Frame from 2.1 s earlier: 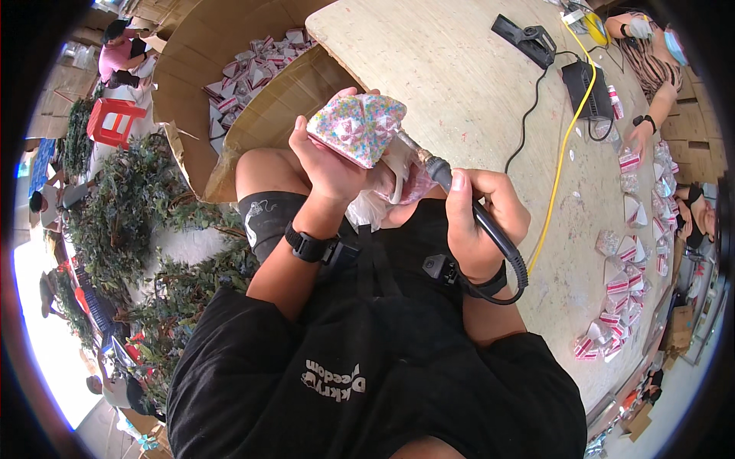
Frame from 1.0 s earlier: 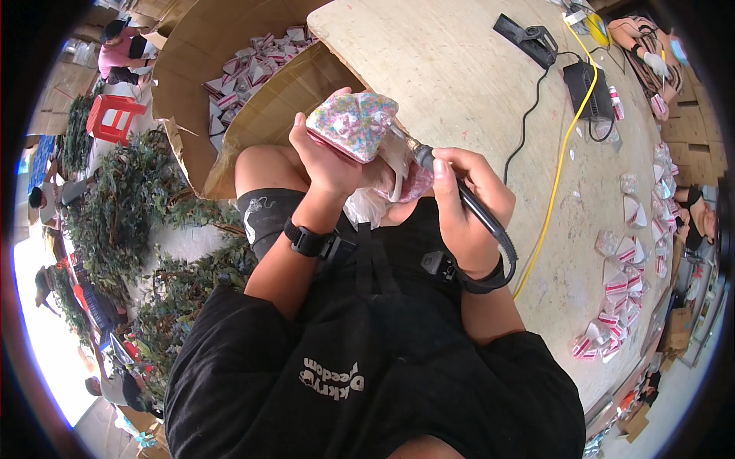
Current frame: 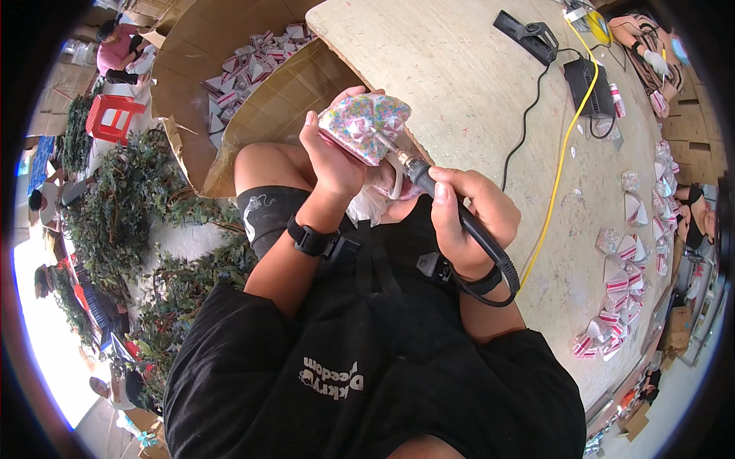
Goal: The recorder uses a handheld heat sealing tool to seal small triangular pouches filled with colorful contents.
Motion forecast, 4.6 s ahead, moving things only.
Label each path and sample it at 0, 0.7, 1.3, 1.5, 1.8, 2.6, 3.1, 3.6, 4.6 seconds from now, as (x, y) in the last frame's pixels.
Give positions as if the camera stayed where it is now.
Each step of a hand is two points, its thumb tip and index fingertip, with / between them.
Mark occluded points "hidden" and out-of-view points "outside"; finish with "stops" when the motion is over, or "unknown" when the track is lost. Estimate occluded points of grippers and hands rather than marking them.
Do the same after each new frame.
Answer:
black handheld heat sealing iron: (426, 179) (446, 178) (482, 171) (489, 164) (511, 144) (601, 219) (603, 318) (566, 365) (557, 361)
pair of sprinkled triangular cake-slice pouches: (364, 125) (375, 127) (320, 98) (221, 46) hidden hidden hidden hidden hidden
left hand: (312, 109)/(364, 89) (316, 102)/(378, 86) (249, 93)/(313, 53) (201, 52)/(202, 31) (267, 107)/(242, 103) unknown
right hand: (433, 184)/(441, 172) (466, 177)/(458, 169) (504, 183)/(497, 167) (511, 177)/(503, 159) (520, 175)/(520, 145) (580, 253)/(600, 216) (579, 333)/(597, 310) (564, 351)/(571, 355) (562, 342)/(566, 355)

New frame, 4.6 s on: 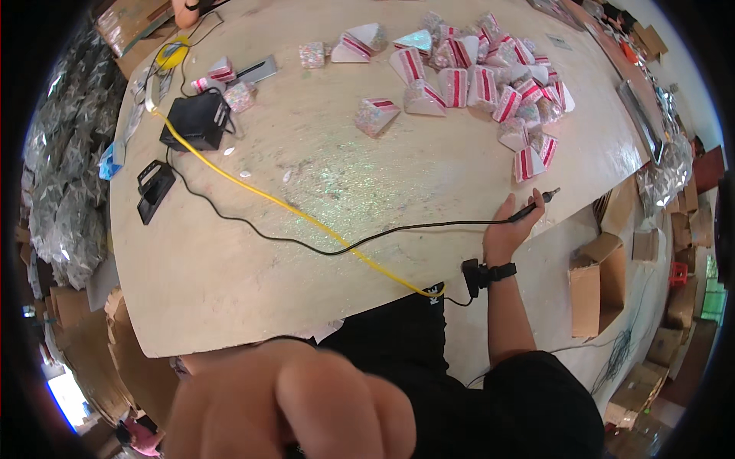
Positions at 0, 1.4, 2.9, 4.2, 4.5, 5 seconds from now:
black handheld heat sealing iron: (531, 207) (516, 189) (234, 362) (190, 391) (186, 397) (215, 399)
pair of sprinkled triangular cake-slice pouches: (377, 116) (447, 116) (211, 419) (213, 423) (215, 427) (224, 427)
left hand: outside (436, 125)/(454, 87) (200, 434)/(193, 412) (234, 428)/(198, 408) (234, 432)/(201, 408) (217, 428)/(206, 402)
right hand: (507, 194)/(529, 187) (480, 192)/(514, 178) (246, 372)/(233, 358) (226, 427)/(201, 404) (228, 430)/(204, 409) (250, 422)/(236, 427)

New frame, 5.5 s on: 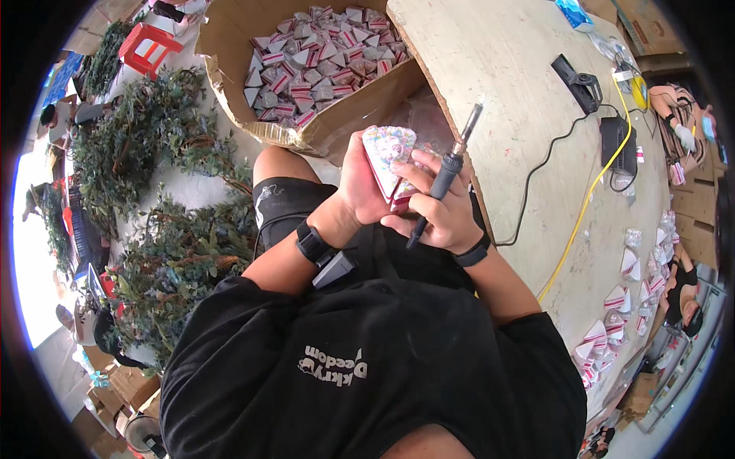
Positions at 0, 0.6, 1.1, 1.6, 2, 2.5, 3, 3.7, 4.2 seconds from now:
black handheld heat sealing iron: (447, 174) (450, 155) (428, 199) (415, 200) (415, 199) (415, 197) (411, 203) (444, 191) (420, 193)
pair of sprinkled triangular cake-slice pouches: (394, 161) (357, 129) (361, 132) (365, 136) (366, 137) (364, 138) (340, 133) stops
left hand: (369, 127)/(418, 136) (309, 115)/(362, 97) (314, 117)/(362, 100) (316, 118)/(366, 104) (317, 117)/(366, 105) (315, 118)/(364, 106) (289, 129)/(335, 101) (282, 111)/(328, 94) (292, 107)/(334, 97)
right hand: (388, 215)/(416, 202) (490, 250)/(457, 146) (416, 212)/(438, 198) (406, 211)/(424, 200) (405, 210)/(423, 199) (405, 209)/(423, 197) (407, 213)/(423, 200) (430, 206)/(458, 184) (412, 209)/(432, 187)

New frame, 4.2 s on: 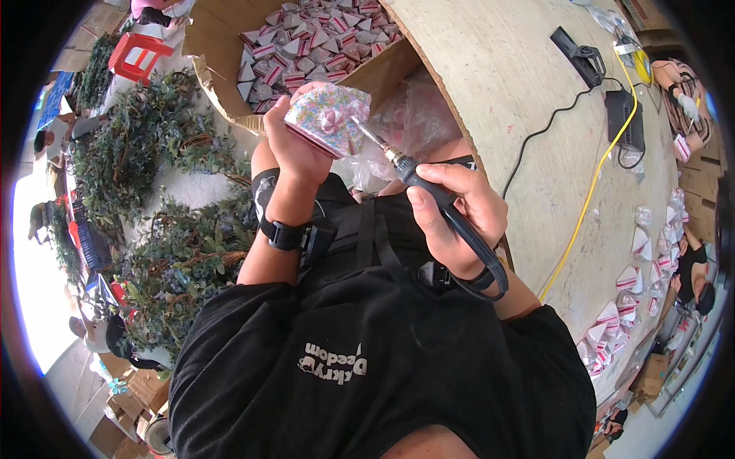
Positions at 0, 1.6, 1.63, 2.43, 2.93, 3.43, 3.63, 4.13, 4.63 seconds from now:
black handheld heat sealing iron: (416, 177) (433, 175) (433, 175) (433, 179) (430, 180) (435, 183) (428, 182) (446, 160) (451, 107)
pair of sprinkled triangular cake-slice pouches: (327, 117) (337, 122) (337, 122) (334, 131) (334, 135) (319, 123) (317, 123) (290, 40) hidden
left hand: (279, 97)/(323, 82) (277, 106)/(333, 81) (277, 106)/(334, 81) (276, 124)/(336, 96) (279, 133)/(339, 102) (253, 111)/(311, 84) (257, 108)/(314, 82) (274, 68)/(260, 63) (331, 99)/(332, 100)
right hand: (408, 194)/(428, 169) (431, 178)/(443, 170) (432, 177)/(443, 170) (433, 176)/(443, 172) (430, 176)/(441, 173) (436, 187)/(450, 175) (424, 190)/(440, 175) (440, 187)/(447, 159) (453, 152)/(446, 128)

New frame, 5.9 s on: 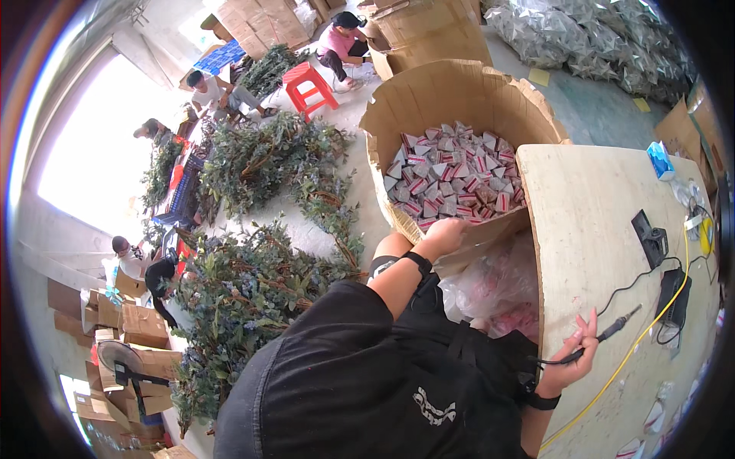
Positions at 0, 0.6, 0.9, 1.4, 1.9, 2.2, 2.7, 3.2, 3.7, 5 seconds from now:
black handheld heat sealing iron: (604, 335) (603, 417) (599, 419) (595, 385) (571, 449) outside outside outside outside outside
large rounded cardboard box: (454, 166) (454, 162) (452, 159) (450, 152) (480, 162) (471, 155) (483, 166) (482, 166) hidden (466, 157)
left hand: (466, 237)/(467, 227) (456, 196)/(456, 186) (462, 193)/(460, 182) (445, 196)/(440, 194) (438, 190)/(432, 186) (443, 190)/(431, 182) (445, 201)/(425, 196) (446, 205)/(432, 200) unknown
right hand: (583, 330)/(579, 341) (589, 409)/(585, 411) (580, 407)/(584, 410) (568, 386)/(568, 390) (551, 418)/(577, 428) outside outside outside outside outside

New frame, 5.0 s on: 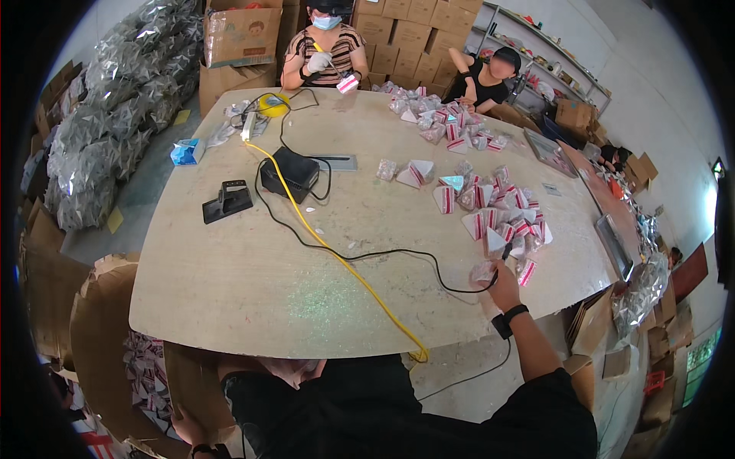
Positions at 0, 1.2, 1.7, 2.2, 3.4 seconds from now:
black handheld heat sealing iron: (503, 258) (190, 314) (208, 293) (269, 273) (316, 296)
sprinkled triangular cake-slice pouch: (482, 274) (198, 381) (213, 339) (237, 335) (267, 343)
sprinkled triangular cake-slice pouch: hidden hidden hidden (285, 350) (301, 340)
left hand: (178, 405)/(174, 410) (227, 422)/(190, 354) (197, 339)/(219, 316) (213, 341)/(224, 320) (273, 348)/(261, 328)
right hand: (480, 283)/(494, 269) (226, 396)/(217, 381) (229, 354)/(217, 334) (262, 327)/(264, 313) (301, 350)/(298, 317)

